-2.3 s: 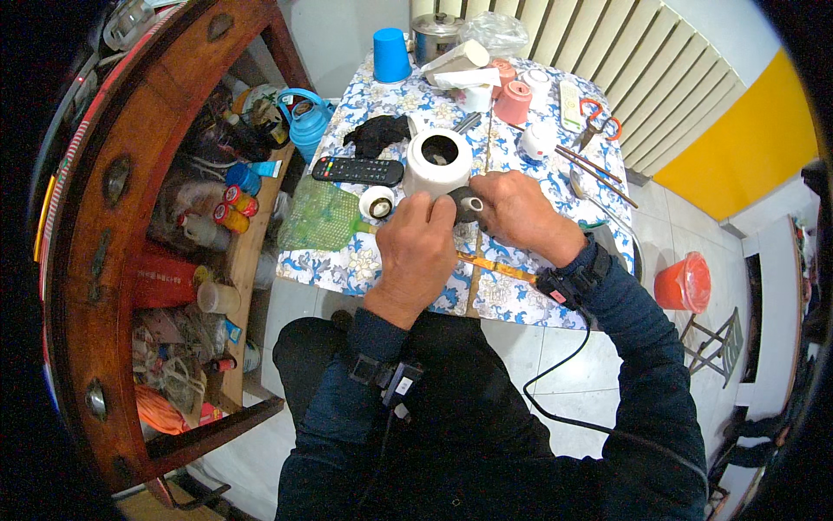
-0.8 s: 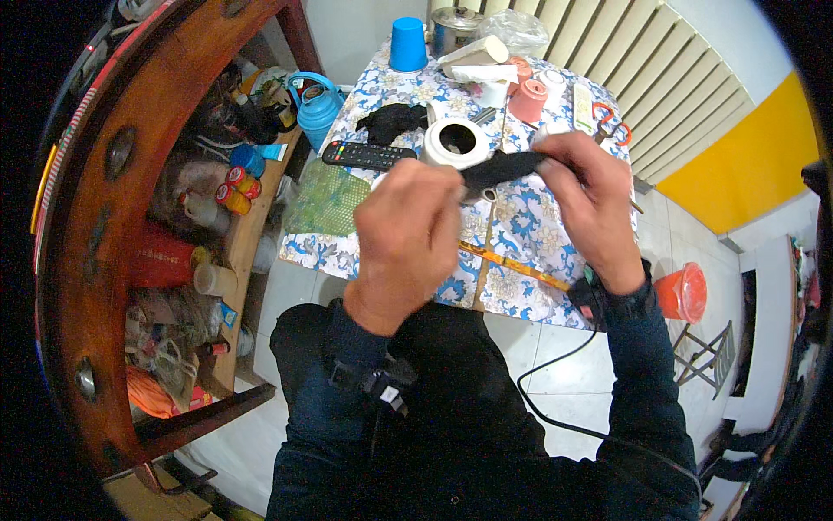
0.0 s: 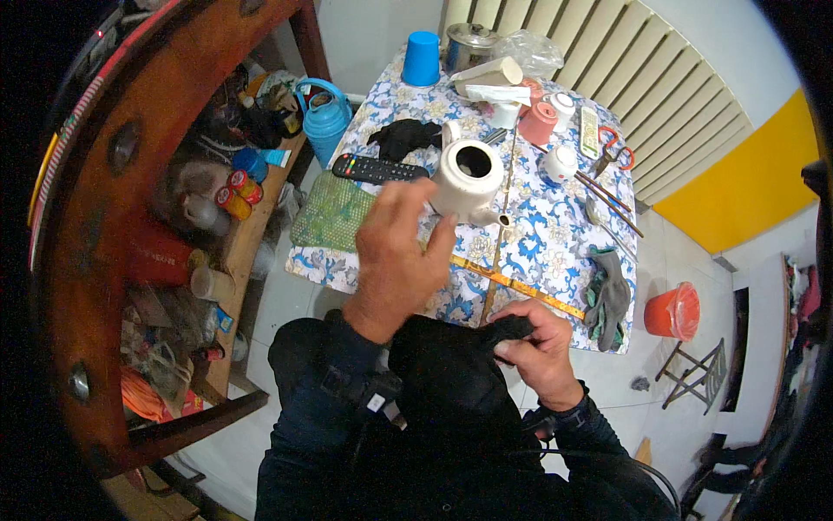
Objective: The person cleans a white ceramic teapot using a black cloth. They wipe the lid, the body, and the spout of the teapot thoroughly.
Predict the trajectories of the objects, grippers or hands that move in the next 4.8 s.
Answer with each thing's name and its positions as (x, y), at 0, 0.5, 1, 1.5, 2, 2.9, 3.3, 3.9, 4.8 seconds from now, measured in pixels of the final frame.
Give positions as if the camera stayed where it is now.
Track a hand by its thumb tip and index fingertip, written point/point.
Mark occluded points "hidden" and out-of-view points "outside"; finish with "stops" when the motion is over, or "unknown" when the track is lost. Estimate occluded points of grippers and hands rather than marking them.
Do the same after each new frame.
white ceramic teapot: (467, 181) (473, 180) (477, 172) (470, 173) (400, 283) (300, 311) (295, 323) (292, 306) (289, 313)
black cleaning cloth: (505, 331) (492, 349) (477, 354) (479, 354) (470, 306) (367, 361) (303, 345) (293, 338) (353, 328)
left hand: (447, 222)/(431, 186) (478, 207)/(448, 142) (493, 191)/(461, 135) (474, 184)/(447, 134) (382, 278)/(367, 212) (239, 294)/(302, 245) (278, 309)/(296, 256) (275, 281)/(289, 260) (239, 301)/(287, 251)
right hand: (496, 348)/(495, 319) (477, 362)/(477, 334) (464, 366)/(463, 342) (469, 367)/(467, 342) (467, 310)/(462, 284) (364, 370)/(365, 340) (314, 343)/(295, 328) (312, 338)/(281, 324) (353, 334)/(352, 312)

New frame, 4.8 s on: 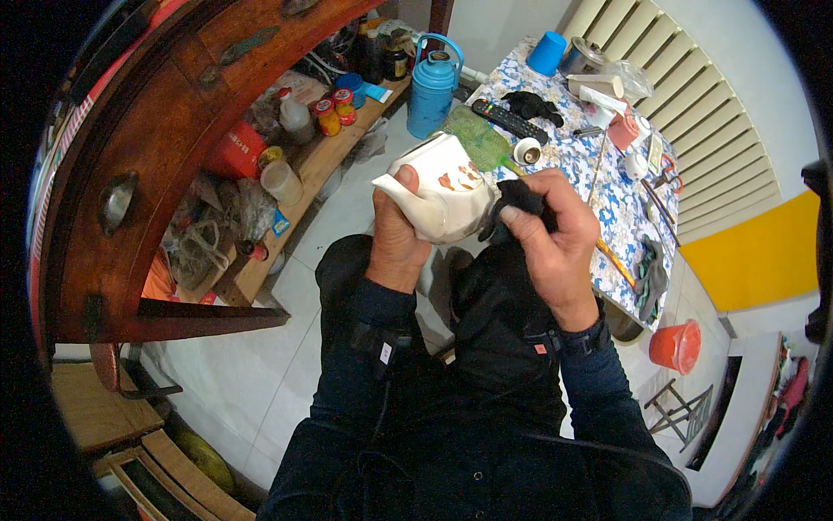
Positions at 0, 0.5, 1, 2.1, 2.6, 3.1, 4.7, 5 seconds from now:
white ceramic teapot: (440, 189) (443, 189) (444, 201) (470, 220) (473, 214) (471, 214) (459, 196) (461, 200)
black cleaning cloth: (513, 207) (469, 203) (487, 176) (491, 153) (530, 183) (504, 226) (488, 194) (491, 206)
left hand: (395, 163)/(433, 148) (439, 176)/(440, 150) (402, 186)/(438, 157) (489, 243)/(465, 168) (494, 238)/(467, 168) (492, 244)/(471, 167) (477, 198)/(455, 170) (478, 200)/(461, 179)
right hand: (509, 213)/(518, 193) (486, 211)/(475, 187) (485, 181)/(489, 156) (483, 159)/(487, 159) (521, 190)/(522, 174) (512, 231)/(501, 205) (478, 199)/(489, 182) (487, 211)/(497, 191)

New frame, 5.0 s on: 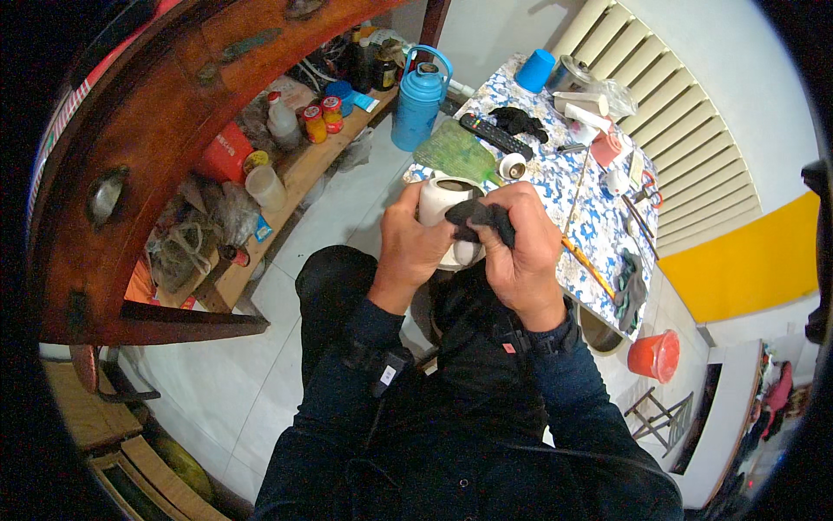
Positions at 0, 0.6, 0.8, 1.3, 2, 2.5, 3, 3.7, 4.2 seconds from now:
black cleaning cloth: (479, 219) (516, 231) (512, 236) (488, 222) (521, 198) (512, 190) (545, 204) (508, 226) (505, 221)
left hand: (464, 213)/(448, 192) (462, 201)/(453, 187) (460, 200)/(453, 187) (470, 202)/(446, 184) (414, 176)/(447, 173) (409, 171)/(445, 165) (415, 173)/(438, 165) (427, 177)/(438, 164) (417, 175)/(434, 165)
right hand: (475, 224)/(486, 204) (517, 224)/(516, 219) (510, 230)/(511, 221) (478, 216)/(490, 202) (510, 190)/(517, 182) (492, 195)/(511, 187) (545, 209)/(550, 208) (499, 224)/(521, 211) (492, 223)/(514, 200)

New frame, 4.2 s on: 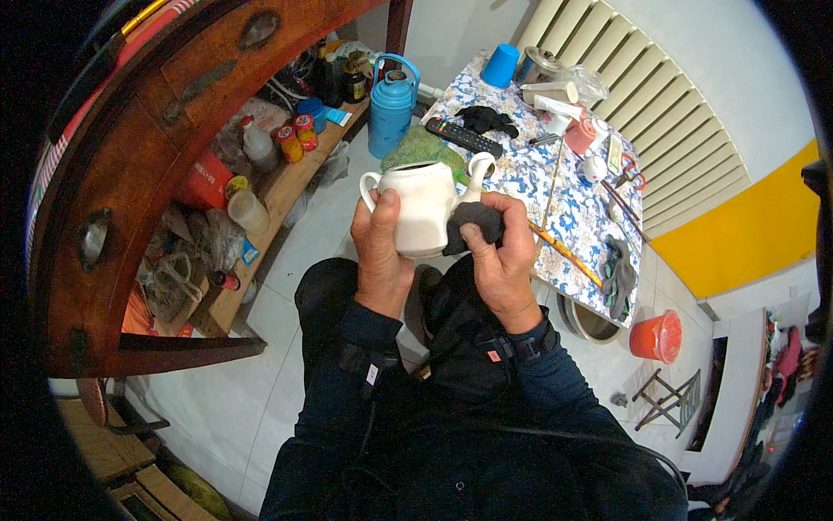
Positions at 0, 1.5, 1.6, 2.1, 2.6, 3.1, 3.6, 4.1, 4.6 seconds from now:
white ceramic teapot: (419, 207) (429, 214) (435, 218) (423, 211) (414, 207) (420, 212) (417, 211) (415, 209) (414, 197)
black cleaning cloth: (474, 223) (481, 193) (488, 195) (464, 214) (463, 227) (471, 202) (478, 220) (473, 224) (445, 228)
left hand: (380, 187)/(401, 175) (431, 208)/(394, 187) (437, 212)/(397, 190) (423, 207)/(390, 186) (388, 193)/(385, 178) (392, 191)/(397, 178) (377, 188)/(401, 176) (372, 185)/(402, 174) (381, 181)/(401, 174)
right hand: (461, 226)/(482, 200) (471, 184)/(483, 186) (481, 180)/(482, 184) (452, 205)/(483, 181) (456, 225)/(474, 195) (471, 195)/(477, 185) (464, 212)/(468, 190) (460, 220)/(462, 194) (430, 238)/(464, 189)

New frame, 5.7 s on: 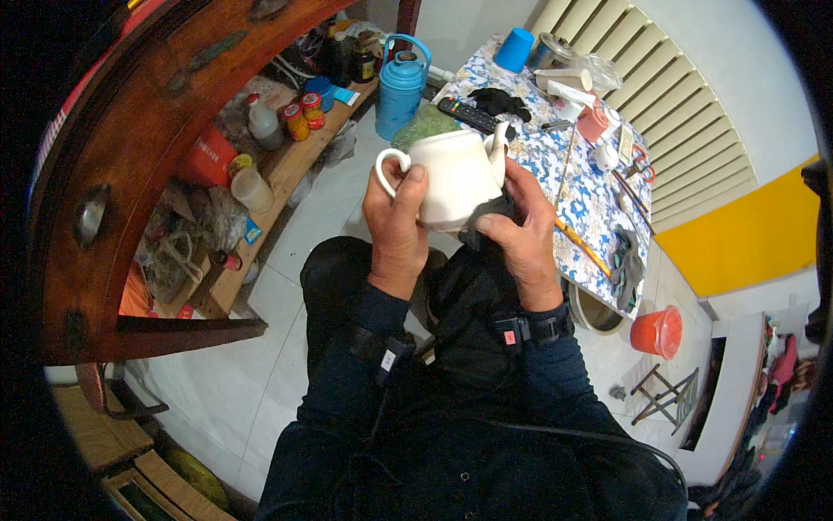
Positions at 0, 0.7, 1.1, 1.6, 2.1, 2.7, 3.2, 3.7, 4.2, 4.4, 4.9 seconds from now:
white ceramic teapot: (452, 178) (452, 177) (450, 182) (447, 178) (444, 187) (447, 190) (457, 197) (451, 200) (477, 196) (477, 195) (478, 189)
black cleaning cloth: (491, 216) (471, 222) (494, 221) (478, 220) (491, 214) (489, 195) (503, 184) (506, 212) (520, 216) stops
left hand: (415, 166)/(415, 155) (441, 173)/(435, 150) (434, 173)/(432, 151) (439, 171)/(425, 151) (426, 179)/(426, 151) (444, 190)/(430, 155) (452, 198)/(436, 157) (423, 188)/(434, 160) (446, 177)/(436, 169) (443, 179)/(427, 169) (491, 209)/(460, 167)
right hand: (473, 220)/(499, 158) (443, 231)/(499, 166) (485, 212)/(494, 169) (452, 230)/(487, 177) (482, 202)/(491, 169) (482, 182)/(501, 160) (500, 173)/(500, 168) (504, 201)/(497, 187) (521, 202)/(524, 198) (519, 201)/(527, 198) (510, 211)/(527, 204)

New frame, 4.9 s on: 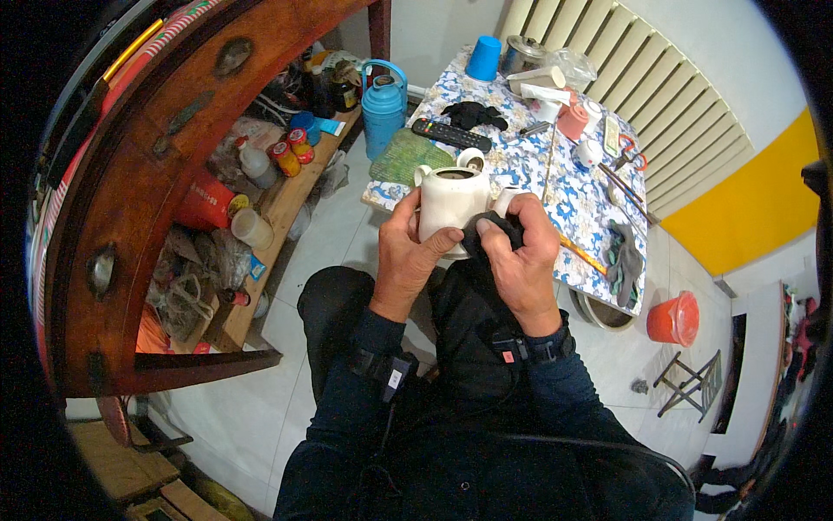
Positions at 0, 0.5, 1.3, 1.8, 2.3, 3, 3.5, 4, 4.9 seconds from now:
white ceramic teapot: (453, 207) (451, 212) (459, 211) (461, 200) (464, 199) (468, 194) (442, 193) (425, 195) (425, 195)
black cleaning cloth: (489, 231) (494, 233) (509, 179) (489, 190) (494, 194) (493, 146) (505, 198) (457, 195) (465, 185)
left hand: (464, 226)/(435, 188) (471, 235)/(452, 200) (481, 240)/(441, 192) (492, 224)/(442, 173) (492, 229)/(438, 171) (491, 223)/(438, 171) (440, 198)/(435, 175) (407, 199)/(420, 181) (401, 192)/(415, 174)
right hand: (485, 226)/(501, 216) (494, 217)/(491, 214) (509, 172)/(505, 166) (487, 193)/(484, 176) (488, 192)/(490, 176) (488, 142)/(501, 137) (503, 188)/(504, 183) (465, 203)/(465, 194) (467, 192)/(467, 180)

